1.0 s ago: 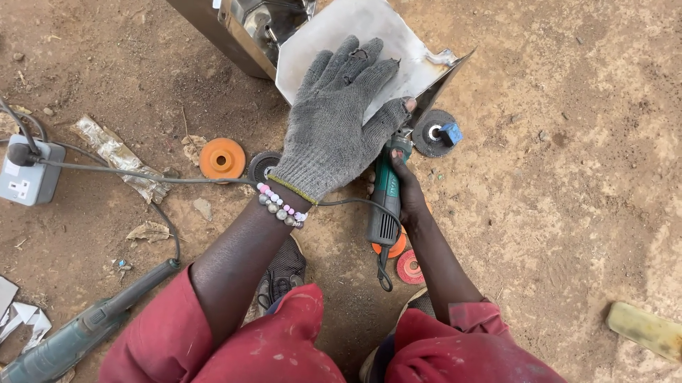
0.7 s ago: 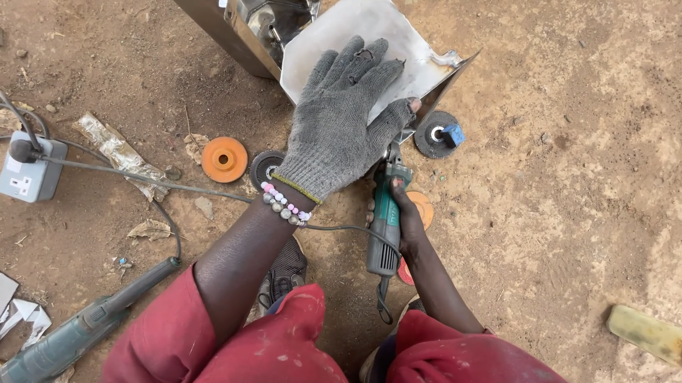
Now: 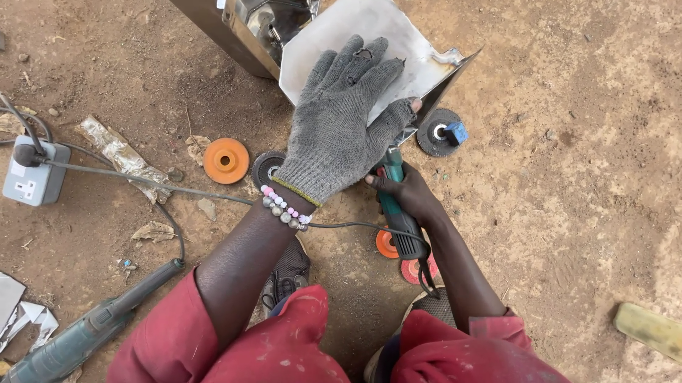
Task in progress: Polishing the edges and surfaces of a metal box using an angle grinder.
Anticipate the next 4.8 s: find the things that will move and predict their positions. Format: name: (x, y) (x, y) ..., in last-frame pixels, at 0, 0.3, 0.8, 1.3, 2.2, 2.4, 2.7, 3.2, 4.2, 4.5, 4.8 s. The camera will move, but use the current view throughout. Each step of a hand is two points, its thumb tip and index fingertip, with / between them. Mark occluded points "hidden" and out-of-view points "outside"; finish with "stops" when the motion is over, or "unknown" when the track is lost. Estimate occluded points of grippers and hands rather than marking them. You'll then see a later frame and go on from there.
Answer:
small green and black angle grinder: (396, 204) (395, 200) (394, 201) (395, 208) (393, 206) (402, 210) (401, 207) (392, 206) (390, 227) (383, 218) (386, 212)
right hand: (367, 179)/(379, 172) (369, 173)/(376, 167) (364, 178)/(377, 168) (379, 177)/(376, 188) (366, 184)/(380, 174) (373, 188)/(385, 177) (375, 188)/(383, 177) (371, 174)/(376, 177) (387, 196)/(378, 207) (393, 181)/(373, 187) (404, 178)/(382, 175)

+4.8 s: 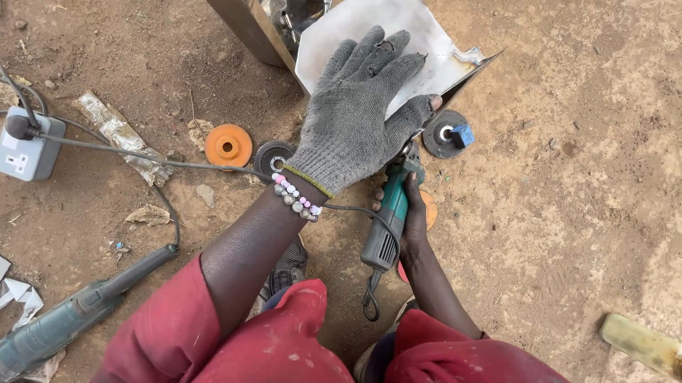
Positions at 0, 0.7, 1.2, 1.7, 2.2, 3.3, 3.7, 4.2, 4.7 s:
small green and black angle grinder: (391, 210) (384, 229) (385, 202) (390, 203) (395, 203) (396, 193) (400, 191) (394, 199) (391, 206)
right hand: (412, 176)/(389, 172) (405, 196)/(380, 201) (401, 167)/(378, 171) (401, 171)/(380, 173) (403, 168)/(383, 173) (405, 162)/(389, 168) (406, 157)/(388, 169) (399, 166)/(383, 173) (401, 173)/(384, 175)

